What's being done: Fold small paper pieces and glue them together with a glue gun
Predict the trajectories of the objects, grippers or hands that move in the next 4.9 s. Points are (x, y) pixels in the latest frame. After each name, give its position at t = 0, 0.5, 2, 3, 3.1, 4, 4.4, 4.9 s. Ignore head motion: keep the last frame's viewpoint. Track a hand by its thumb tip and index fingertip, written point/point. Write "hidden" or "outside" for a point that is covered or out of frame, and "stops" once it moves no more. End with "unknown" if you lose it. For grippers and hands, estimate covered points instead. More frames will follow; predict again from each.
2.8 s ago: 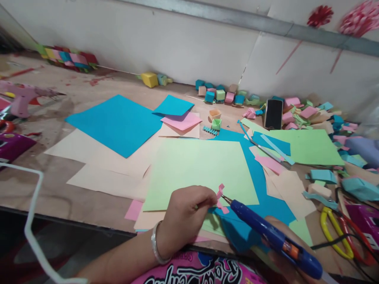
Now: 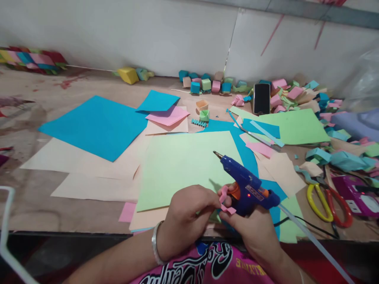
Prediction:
blue hot glue gun: (248, 184) (247, 184) (241, 179) (270, 218) (269, 218) (249, 193) (242, 185) (245, 179)
small folded pink paper strip: (224, 200) (225, 202) hidden (210, 190) (210, 190) (212, 193) (217, 199) (222, 201)
left hand: (215, 202)/(224, 211) (212, 204)/(216, 211) (220, 208)/(229, 206) (206, 190)/(210, 200) (207, 190)/(211, 200) (209, 192)/(212, 202) (211, 199)/(208, 200) (217, 203)/(214, 207)
right hand: (221, 208)/(222, 193) (222, 202)/(227, 197) (228, 196)/(226, 192) (252, 218)/(254, 225) (248, 216)/(252, 223) unknown

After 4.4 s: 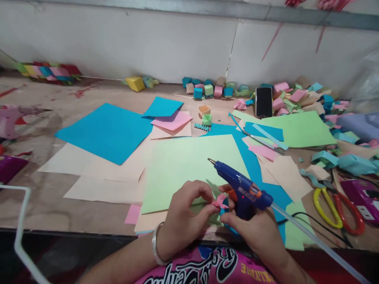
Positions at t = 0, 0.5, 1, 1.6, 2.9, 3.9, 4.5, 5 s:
blue hot glue gun: (243, 188) (247, 184) (247, 185) (312, 173) (298, 140) stops
small folded pink paper strip: (220, 203) (224, 205) (223, 206) (218, 200) (217, 206) (219, 217) (221, 225) (219, 215)
left hand: (214, 203)/(210, 203) (219, 207)/(216, 210) (221, 208)/(218, 211) (217, 204)/(218, 196) (212, 210)/(217, 209) (216, 221)/(225, 220) (222, 227)/(230, 225) (217, 212)/(221, 218)
right hand: (223, 212)/(226, 188) (224, 203)/(228, 189) (227, 199)/(226, 194) (303, 184)/(311, 162) (219, 209)/(216, 204) (225, 211)/(223, 213) (219, 215)/(222, 214) (226, 213)/(216, 208)

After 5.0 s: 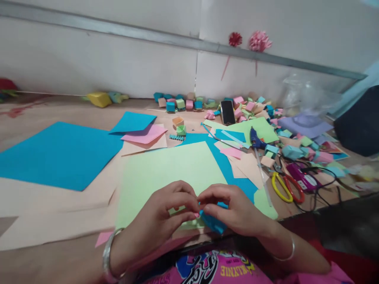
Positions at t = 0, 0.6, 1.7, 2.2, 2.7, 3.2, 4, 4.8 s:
blue hot glue gun: (256, 140) (256, 140) (264, 126) (222, 163) (223, 165) (223, 166) (223, 164) (225, 158)
small folded pink paper strip: (197, 214) (196, 163) (187, 155) (186, 155) (187, 156) (188, 158) (189, 158) (189, 155)
left hand: (196, 212)/(199, 216) (200, 164)/(198, 164) (190, 154)/(189, 154) (187, 154)/(188, 154) (187, 156)/(190, 155) (187, 158)/(190, 156) (189, 159)/(191, 156) (190, 155)/(190, 154)
right hand: (204, 211)/(195, 209) (260, 143)/(262, 138) (266, 134)/(249, 136) (223, 172)/(220, 177) (224, 174)/(221, 177) (224, 176)/(222, 178) (223, 175)/(222, 177) (225, 168)/(224, 174)

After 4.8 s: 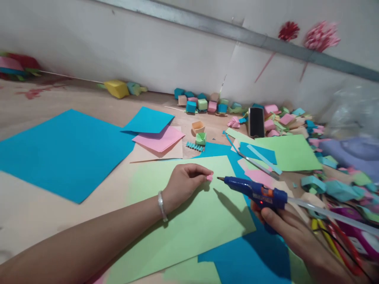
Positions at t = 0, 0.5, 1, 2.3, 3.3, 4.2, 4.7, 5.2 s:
blue hot glue gun: (258, 192) (297, 159) (287, 168) stops
small folded pink paper strip: (210, 177) (206, 175) (200, 169) (192, 158) (189, 149) (190, 151) stops
small light green paper box: (201, 138) (201, 138) (201, 138) (215, 131) (205, 147) stops
left hand: (212, 178)/(211, 176) (212, 176)/(210, 174) (203, 168)/(203, 165) (198, 158)/(196, 155) (191, 152)/(186, 135) (192, 153)/(193, 147) (189, 156)/(193, 151) (190, 159)/(197, 156)
right hand: (260, 209)/(251, 210) (308, 169)/(303, 161) (220, 138)/(211, 136) (217, 132)/(218, 129) (205, 154)/(200, 153) (202, 158)/(196, 155) (200, 159)/(195, 155) (197, 164)/(199, 149)

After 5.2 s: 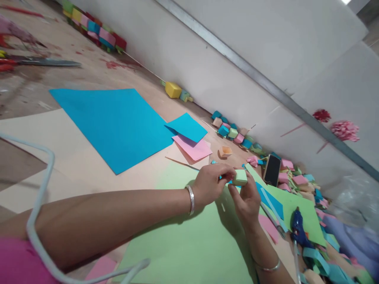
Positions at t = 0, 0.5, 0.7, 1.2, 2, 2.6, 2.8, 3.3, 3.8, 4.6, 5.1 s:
left hand: (228, 179)/(237, 179) (233, 177)/(237, 175) (233, 176)/(236, 175) (231, 176)/(236, 174) (228, 176)/(234, 170) (228, 175)/(237, 176) (231, 178)/(240, 179) (232, 182)/(232, 176) (228, 171)/(231, 166) (233, 180)/(231, 174) (230, 180)/(231, 172)
right hand: (231, 186)/(235, 173) (232, 184)/(236, 169) (233, 185)/(231, 175) (231, 185)/(231, 175) (235, 180)/(234, 173) (234, 181)/(233, 172) (233, 181)/(232, 174) (235, 181)/(237, 174) (234, 184)/(236, 175) (232, 186)/(231, 182) (233, 186)/(233, 180)

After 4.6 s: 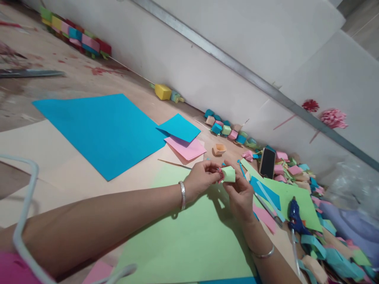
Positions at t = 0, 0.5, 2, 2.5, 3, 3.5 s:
left hand: (225, 176)/(224, 171) (223, 177)/(224, 169) (221, 179)/(224, 174) stops
right hand: (225, 183)/(224, 178) (227, 182)/(226, 176) (228, 179)/(225, 178) (227, 180)/(225, 179) (226, 179)/(224, 179) (227, 181)/(231, 177)

